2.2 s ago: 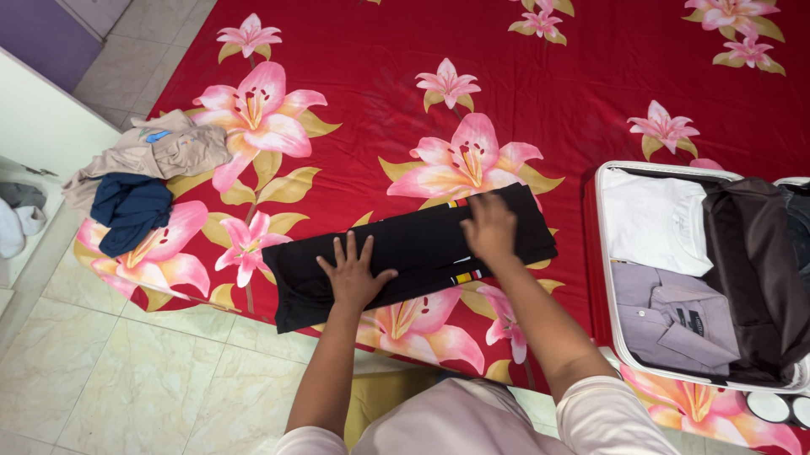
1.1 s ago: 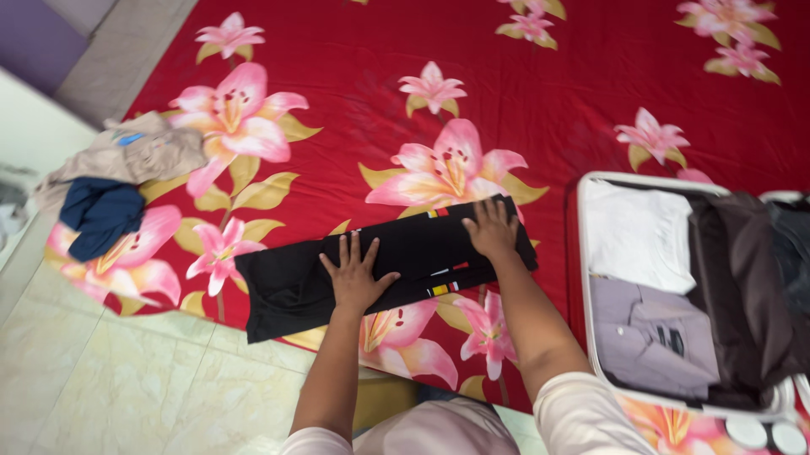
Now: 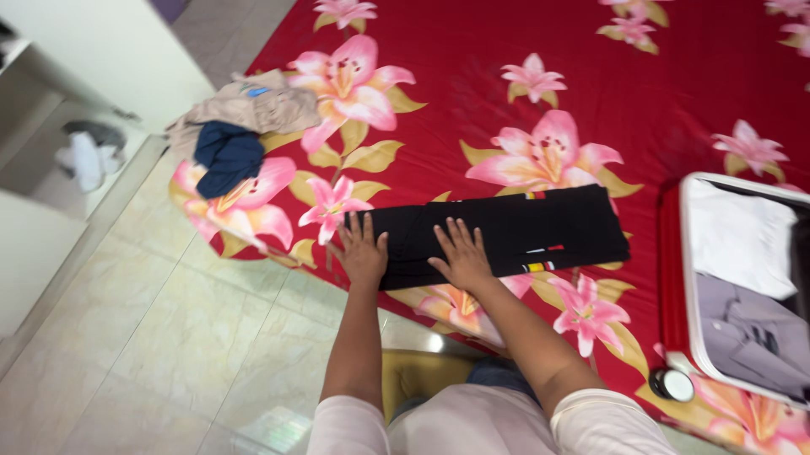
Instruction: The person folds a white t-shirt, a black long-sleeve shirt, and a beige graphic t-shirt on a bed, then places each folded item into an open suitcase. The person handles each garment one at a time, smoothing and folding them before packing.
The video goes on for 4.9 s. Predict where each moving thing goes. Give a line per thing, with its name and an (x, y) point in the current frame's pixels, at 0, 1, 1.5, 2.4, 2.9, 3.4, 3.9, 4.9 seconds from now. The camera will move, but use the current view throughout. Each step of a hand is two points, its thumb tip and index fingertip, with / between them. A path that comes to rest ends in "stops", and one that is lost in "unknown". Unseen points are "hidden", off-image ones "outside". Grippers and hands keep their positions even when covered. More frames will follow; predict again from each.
black graphic t-shirt: (487, 238) (460, 239) (466, 236) (436, 241) stops
left hand: (385, 233)/(364, 214) (526, 254)/(521, 224) (547, 219)/(536, 213) (471, 229)/(446, 216) (463, 232)/(437, 206) (459, 233)/(442, 208) (469, 241)/(455, 216) (490, 245)/(477, 221)
right hand: (433, 261)/(440, 226) (592, 233)/(611, 223) (571, 224)/(578, 216) (506, 245)/(513, 223) (512, 195)/(506, 194) (498, 224)/(506, 200) (503, 248)/(510, 222) (500, 216)/(509, 194)

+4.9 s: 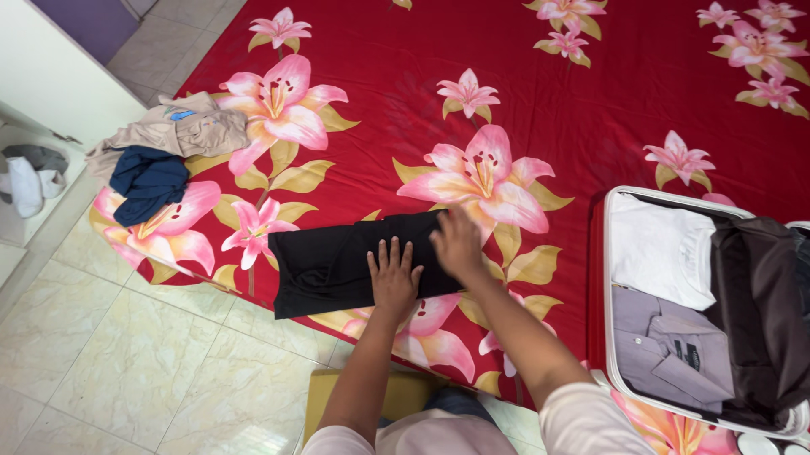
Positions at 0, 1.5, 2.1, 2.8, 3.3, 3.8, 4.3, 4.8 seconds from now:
black graphic t-shirt: (364, 263) (387, 255) (433, 253) (439, 250) (436, 254) (433, 252) (431, 246) (471, 251)
left hand: (420, 266)/(408, 242) (323, 261)/(309, 254) (429, 255)/(431, 244) (419, 251)/(409, 228) (423, 249)/(417, 227) (426, 246)/(417, 225) (398, 235)/(375, 217) (427, 260)/(423, 255)
right hand: (433, 236)/(442, 213) (355, 274)/(360, 249) (483, 225)/(457, 232) (467, 245)/(469, 245) (452, 231)/(459, 226) (448, 239)/(458, 216) (469, 254)/(482, 246) (526, 234)/(533, 228)

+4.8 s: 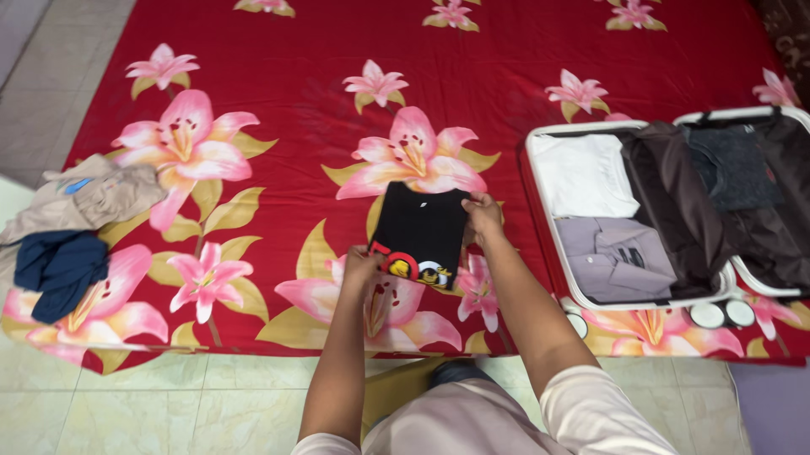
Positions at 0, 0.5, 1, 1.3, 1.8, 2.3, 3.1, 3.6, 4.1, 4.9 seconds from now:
black graphic t-shirt: (419, 234) (427, 249) (411, 285) (408, 285) (489, 273) (526, 243) (558, 241) (566, 245) (715, 179) (792, 156)
left hand: (381, 256)/(376, 253) (386, 248)/(385, 251) (383, 290)/(374, 276) (374, 280)/(374, 275) (422, 246)/(439, 248) (489, 245)/(483, 226) (529, 225)/(530, 192) (557, 219)/(562, 200) (700, 160)/(685, 143) (734, 168)/(732, 142)
right hand: (462, 202)/(467, 195) (454, 251)/(455, 247) (447, 292)/(445, 282) (444, 278)/(448, 272) (516, 253)/(516, 230) (544, 232)/(542, 211) (547, 244)/(558, 224) (561, 229)/(577, 201) (689, 204)/(667, 197) (797, 173)/(797, 166)

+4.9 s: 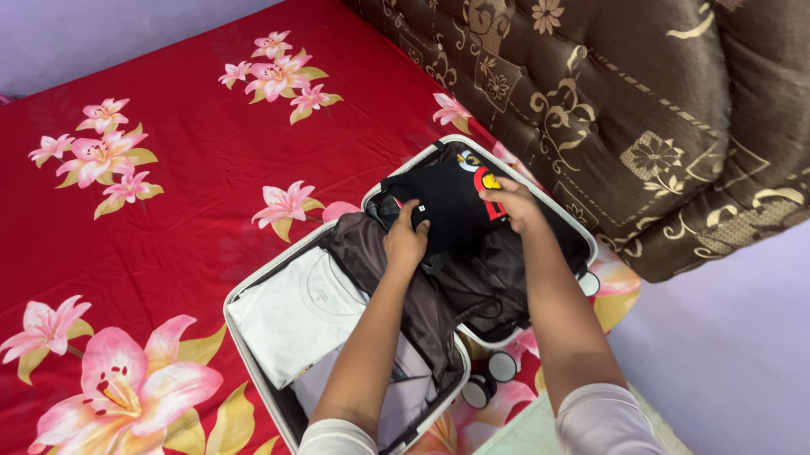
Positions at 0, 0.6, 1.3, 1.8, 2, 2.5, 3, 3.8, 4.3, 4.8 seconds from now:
black graphic t-shirt: (449, 202) (441, 212) (437, 203) (436, 198) (429, 196) (430, 203) (440, 204) (436, 222) (436, 222) hidden
left hand: (427, 225)/(413, 202) (415, 239)/(411, 223) (450, 260)/(435, 214) (452, 259)/(405, 207) (453, 242)/(413, 200) (440, 263)/(400, 215) (441, 269)/(404, 215) (307, 292)/(301, 280) outside outside
right hand: (483, 194)/(484, 184) (476, 201)/(478, 195) (488, 207)/(504, 203) (473, 206)/(490, 187) (445, 215)/(460, 188) (433, 231)/(443, 198) (461, 222)/(487, 223) (342, 279)/(338, 262) outside outside

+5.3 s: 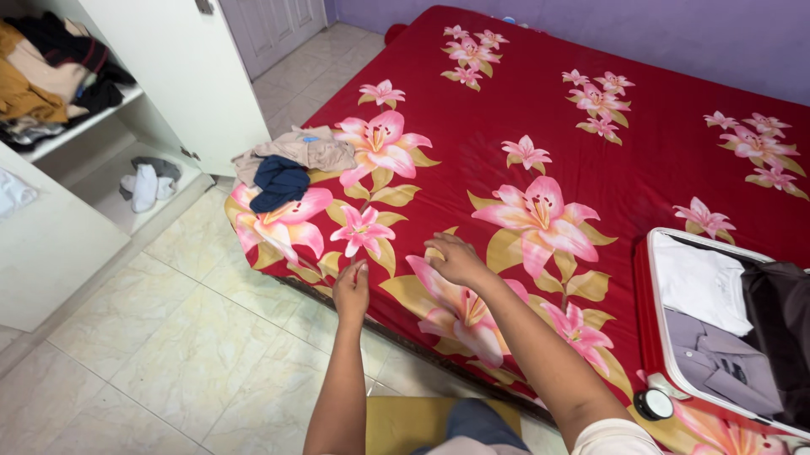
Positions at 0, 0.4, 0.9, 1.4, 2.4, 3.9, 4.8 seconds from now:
beige Star Wars t-shirt: (306, 149) (306, 149) (306, 149) (306, 149) (306, 144) (401, 189) (444, 215)
navy blue garment: (278, 182) (278, 182) (278, 182) (278, 182) (295, 188) (297, 173) (297, 173)
left hand: (363, 267)/(362, 262) (360, 255)/(359, 252) (354, 242)/(351, 239) (333, 241)/(325, 235) (305, 219)/(292, 196) (393, 229)/(393, 209) (453, 253)/(455, 242)
right hand: (429, 262)/(427, 244) (420, 254)/(417, 238) (415, 228)/(410, 216) (403, 220)/(397, 209) (343, 186)/(346, 160) (485, 234)/(481, 226) (494, 255)/(491, 246)

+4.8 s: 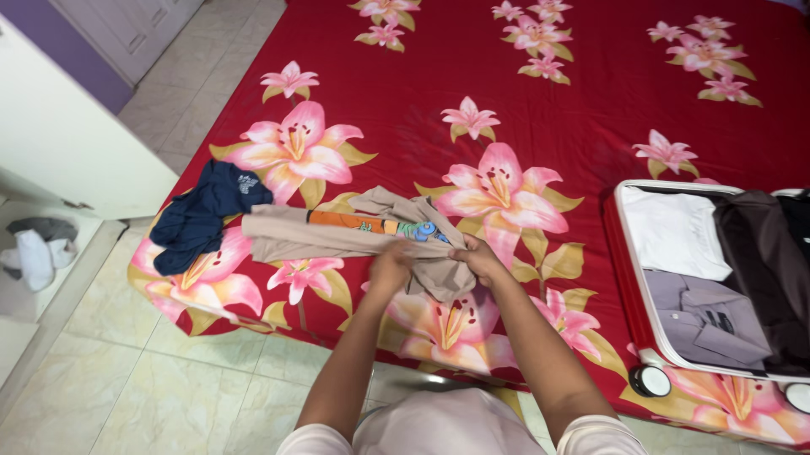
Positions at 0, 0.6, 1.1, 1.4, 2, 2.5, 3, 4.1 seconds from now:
beige Star Wars t-shirt: (380, 236) (407, 201) (396, 233) (396, 231) (412, 225) (431, 224) (493, 241) (517, 249)
left hand: (407, 261)/(407, 247) (321, 191)/(320, 196) (356, 270)/(347, 261) (330, 255)/(312, 243) (356, 267)/(342, 241) (439, 272)/(437, 270) (410, 232)/(399, 216) (475, 218)/(470, 204)
right hand: (451, 253)/(446, 241) (504, 171)/(500, 163) (503, 233)/(514, 222) (491, 252)/(507, 242) (537, 187)/(540, 179) (469, 261)/(465, 274) (577, 254)/(574, 243) (538, 292)/(531, 280)

